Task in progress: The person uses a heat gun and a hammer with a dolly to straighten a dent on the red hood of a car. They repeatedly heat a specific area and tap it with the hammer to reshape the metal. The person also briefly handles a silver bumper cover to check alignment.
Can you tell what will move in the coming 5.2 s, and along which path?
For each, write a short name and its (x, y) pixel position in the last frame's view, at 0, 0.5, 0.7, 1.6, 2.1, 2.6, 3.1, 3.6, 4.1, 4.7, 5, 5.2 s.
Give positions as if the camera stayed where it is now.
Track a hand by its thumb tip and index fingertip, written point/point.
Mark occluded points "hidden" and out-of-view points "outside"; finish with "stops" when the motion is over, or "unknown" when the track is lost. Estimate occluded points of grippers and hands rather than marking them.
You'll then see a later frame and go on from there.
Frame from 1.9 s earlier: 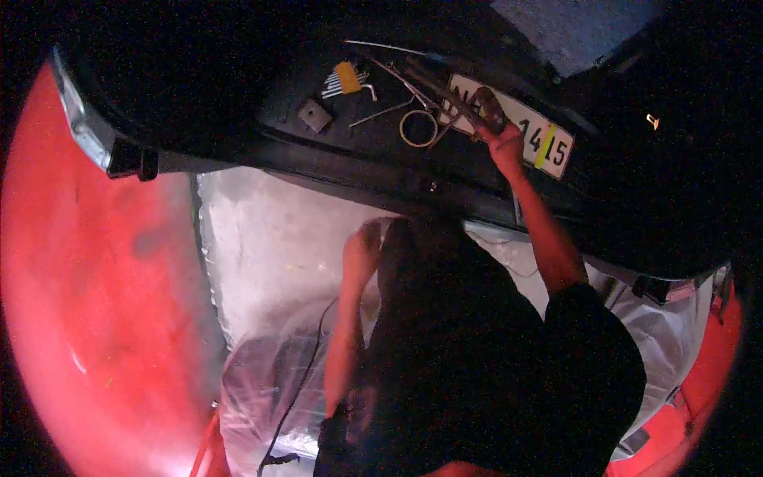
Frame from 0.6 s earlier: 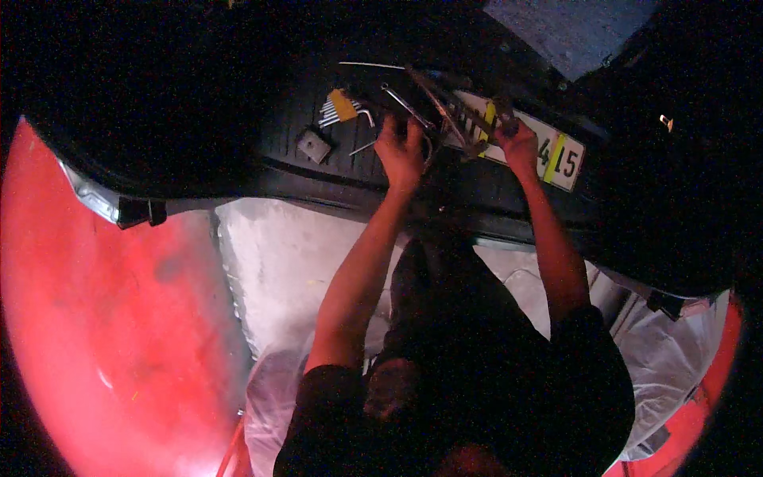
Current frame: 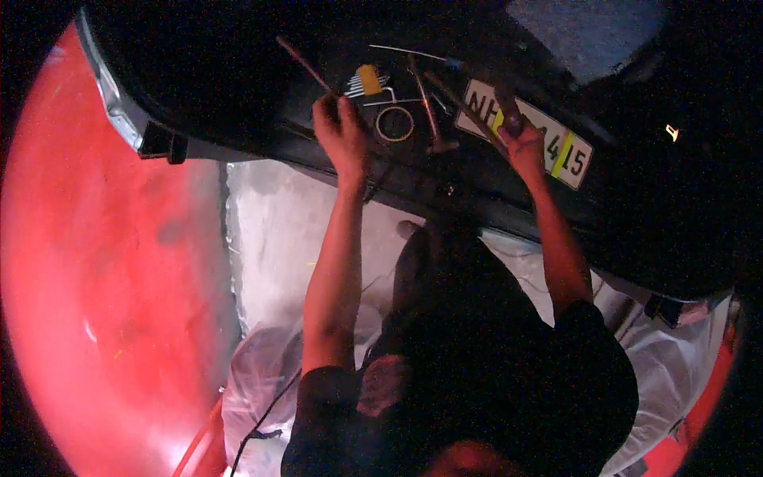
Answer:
ball-peen hammer: (507, 124) (428, 140) (361, 172) (242, 236) (207, 333) (187, 373) (151, 387) (170, 454) outside outside outside outside
metal T-handle socket wrench: (331, 95) (364, 321) (353, 381) outside outside hidden hidden hidden hidden hidden hidden hidden
left hand: (350, 100)/(342, 95) (360, 333)/(358, 319) (357, 385)/(356, 374) outside outside unknown
right hand: (501, 129)/(508, 122) (431, 163)/(435, 147) (375, 207)/(372, 184) (262, 266)/(251, 253) (223, 349)/(211, 342) (204, 388)/(200, 379) (174, 404)/(167, 394) (177, 449)/(165, 443) outside/(139, 471) outside outside/(127, 475) outside/(122, 471)

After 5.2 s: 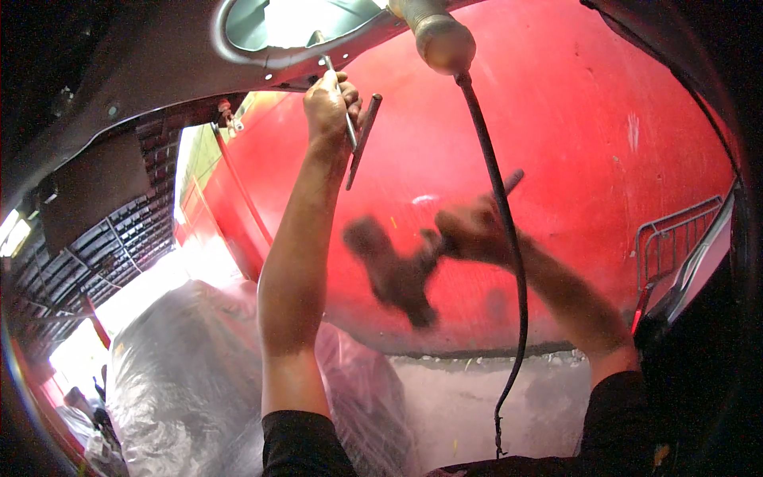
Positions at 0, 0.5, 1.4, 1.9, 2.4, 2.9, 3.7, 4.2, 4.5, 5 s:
ball-peen hammer: (423, 256) (419, 258) (427, 294) (426, 273) (421, 271) (403, 201) (409, 264) (407, 284) (433, 316) (419, 268)
metal T-handle socket wrench: (347, 114) (341, 121) (340, 123) (338, 126) (335, 120) (339, 115) (331, 117) (338, 119) (343, 118) (327, 117)
left hand: (335, 71)/(346, 71) (330, 79)/(343, 81) (327, 80)/(340, 82) (328, 80)/(341, 82) (327, 78)/(341, 83) (326, 74)/(340, 78) (332, 71)/(341, 76) (332, 75)/(344, 81) (330, 70)/(345, 77) (328, 73)/(333, 81)
right hand: (422, 232)/(446, 221) (422, 249)/(455, 246) (429, 258)/(454, 255) (435, 248)/(447, 243) (433, 252)/(448, 248) (420, 212)/(435, 209) (421, 223)/(437, 220) (423, 262)/(439, 258) (429, 261)/(447, 255) (432, 254)/(451, 250)

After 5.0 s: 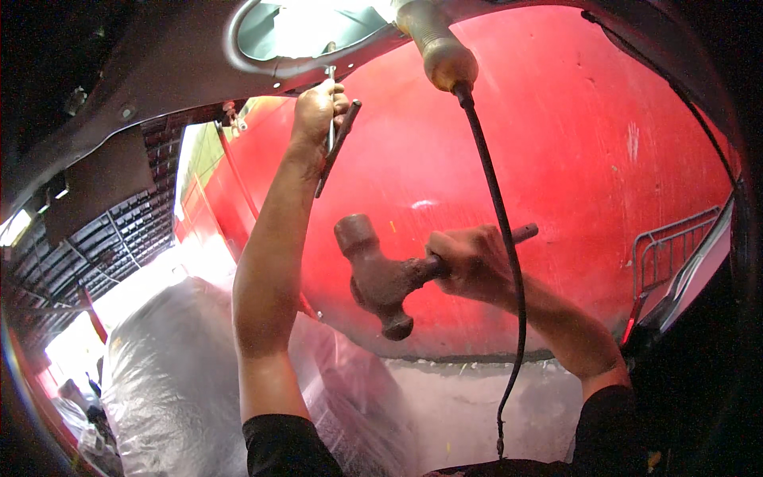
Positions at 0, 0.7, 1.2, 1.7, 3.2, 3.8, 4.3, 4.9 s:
ball-peen hammer: (415, 272) (406, 248) (406, 214) (426, 285) (419, 267) (428, 268) (423, 285) (412, 260)
metal T-handle socket wrench: (331, 123) (337, 128) (344, 127) (349, 131) (346, 131) (351, 129) (345, 136) (337, 135)
right hand: (428, 258)/(446, 256) (415, 232)/(436, 232) (425, 220)/(441, 217) (434, 245)/(452, 244) (428, 244)/(441, 242) (435, 240)/(447, 239) (438, 262)/(453, 262) (429, 246)/(439, 244)

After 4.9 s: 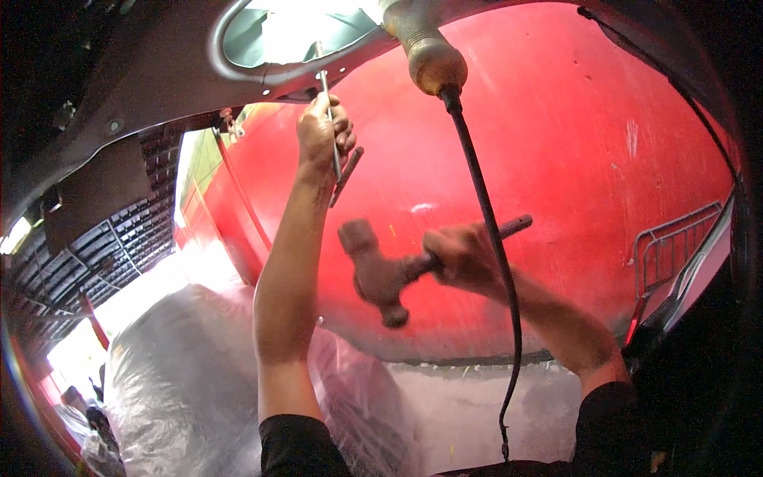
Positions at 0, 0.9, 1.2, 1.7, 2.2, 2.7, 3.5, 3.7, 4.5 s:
ball-peen hammer: (412, 267) (424, 285) (416, 292) (408, 229) (419, 303) (421, 297) (412, 243) (398, 227) (398, 283)
metal T-handle socket wrench: (334, 141) (331, 137) (332, 135) (338, 132) (328, 133) (335, 123) (340, 126) (342, 125) (326, 130)
right hand: (430, 253)/(440, 251) (437, 262)/(451, 259) (436, 274)/(448, 270) (426, 226)/(440, 224) (431, 285)/(444, 283) (426, 276)/(450, 282) (417, 231)/(438, 232) (409, 225)/(430, 227) (413, 267)/(430, 267)

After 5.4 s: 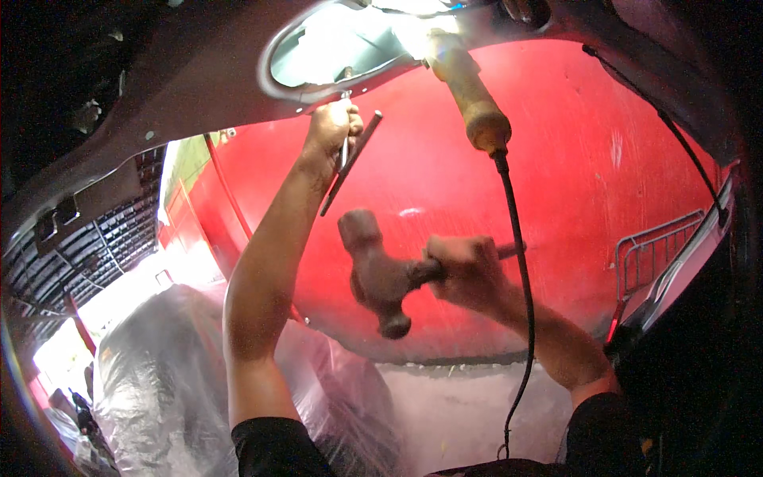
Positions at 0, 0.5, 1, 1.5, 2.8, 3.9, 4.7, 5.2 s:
ball-peen hammer: (415, 273) (402, 294) (413, 223) (458, 337) (435, 320) (427, 287) (436, 326) (458, 293)
metal T-handle socket wrench: (346, 143) (344, 140) (349, 133) (346, 181) (354, 151) (358, 152) (348, 169) (352, 157)
left hand: (350, 102)/(357, 110) (349, 98)/(356, 107) (353, 98)/(359, 106) (345, 145)/(352, 157) (347, 102)/(358, 113) (346, 101)/(358, 111) (343, 135)/(353, 147) (341, 121)/(351, 132)
right hand: (422, 262)/(438, 261) (417, 276)/(432, 274) (428, 224)/(444, 227) (464, 336)/(471, 329) (439, 312)/(452, 312) (430, 264)/(448, 266) (446, 308)/(451, 302) (451, 311)/(461, 309)

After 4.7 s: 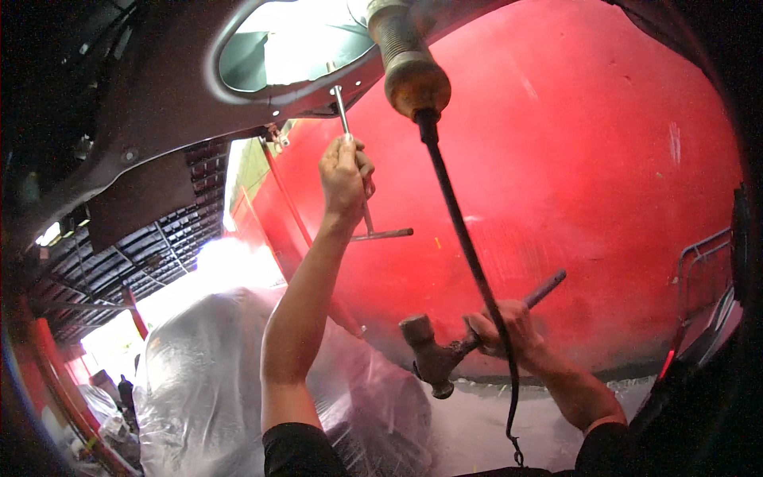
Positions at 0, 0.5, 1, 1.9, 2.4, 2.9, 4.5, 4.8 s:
ball-peen hammer: (458, 349) (488, 313) (511, 316) (488, 311) (469, 306) (407, 245) (412, 254) (408, 256)
metal T-handle socket wrench: (356, 173) (363, 160) (372, 145) (348, 148) (349, 145) (351, 150) (336, 157) (335, 154)
left hand: (346, 137)/(360, 149) (347, 122)/(360, 133) (346, 117)/(361, 121) (324, 110)/(345, 114) (323, 110)/(344, 118) (324, 104)/(343, 115) (325, 108)/(341, 119) (327, 111)/(343, 123)
right hand: (472, 330)/(478, 323) (477, 333)/(490, 331) (475, 338)/(481, 336) (469, 320)/(469, 322) (453, 308)/(465, 302) (407, 259)/(417, 257) (418, 252)/(435, 255) (414, 249)/(428, 256)

